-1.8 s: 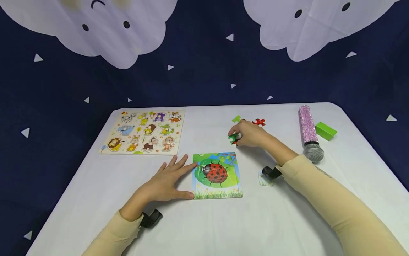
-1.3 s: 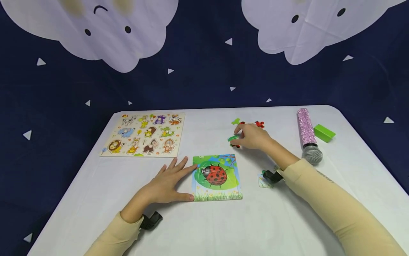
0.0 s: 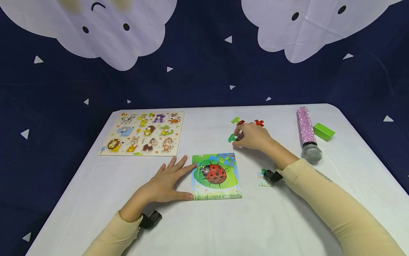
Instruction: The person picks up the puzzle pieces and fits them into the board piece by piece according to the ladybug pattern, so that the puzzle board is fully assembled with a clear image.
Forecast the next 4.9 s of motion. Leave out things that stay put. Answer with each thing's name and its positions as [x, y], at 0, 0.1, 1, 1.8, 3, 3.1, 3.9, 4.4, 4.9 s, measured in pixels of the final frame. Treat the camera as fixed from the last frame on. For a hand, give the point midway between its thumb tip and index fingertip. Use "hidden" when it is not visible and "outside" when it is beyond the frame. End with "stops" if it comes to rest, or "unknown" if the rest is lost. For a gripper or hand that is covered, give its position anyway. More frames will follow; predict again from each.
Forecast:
green ladybug-head puzzle piece: [234, 139] [234, 138] [235, 139] [236, 141] [203, 171] [202, 171] stops
right hand: [235, 141] [235, 142] [235, 143] [237, 144] [207, 171] [206, 172] [202, 177] stops

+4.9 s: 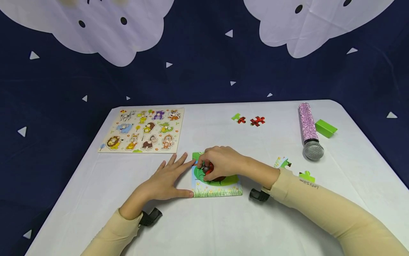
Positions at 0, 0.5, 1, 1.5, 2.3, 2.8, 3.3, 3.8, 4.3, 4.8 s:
right hand: [202, 176] [203, 176] [202, 175] [206, 163] [237, 143] [254, 124] [259, 121] stops

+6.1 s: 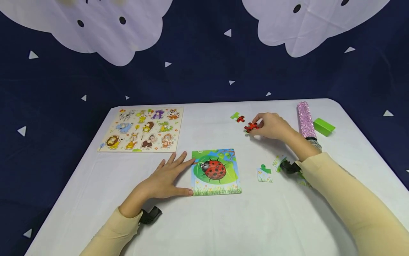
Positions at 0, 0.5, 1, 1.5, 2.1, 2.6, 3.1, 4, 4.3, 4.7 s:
red black-spotted puzzle piece: [251, 127] [240, 138] [227, 154] [217, 166] [215, 169] stops
right hand: [252, 129] [242, 141] [231, 158] [221, 169] [217, 172] stops

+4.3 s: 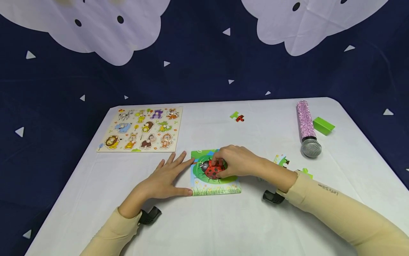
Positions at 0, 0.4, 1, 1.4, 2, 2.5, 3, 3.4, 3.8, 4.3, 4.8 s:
right hand: [217, 174] [217, 173] [219, 158] [230, 132] [240, 117] [241, 118] [241, 118] [241, 119] [242, 119] stops

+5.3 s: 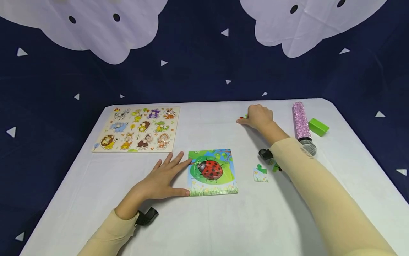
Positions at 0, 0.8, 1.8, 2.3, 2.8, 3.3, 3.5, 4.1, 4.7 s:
light green and red puzzle piece: [244, 117] [245, 119] [246, 121] [247, 121] [246, 124] [239, 137] [236, 146] [226, 167] [225, 169]
right hand: [246, 122] [248, 119] [250, 122] [251, 122] [249, 126] [242, 139] [239, 148] [230, 169] [228, 173]

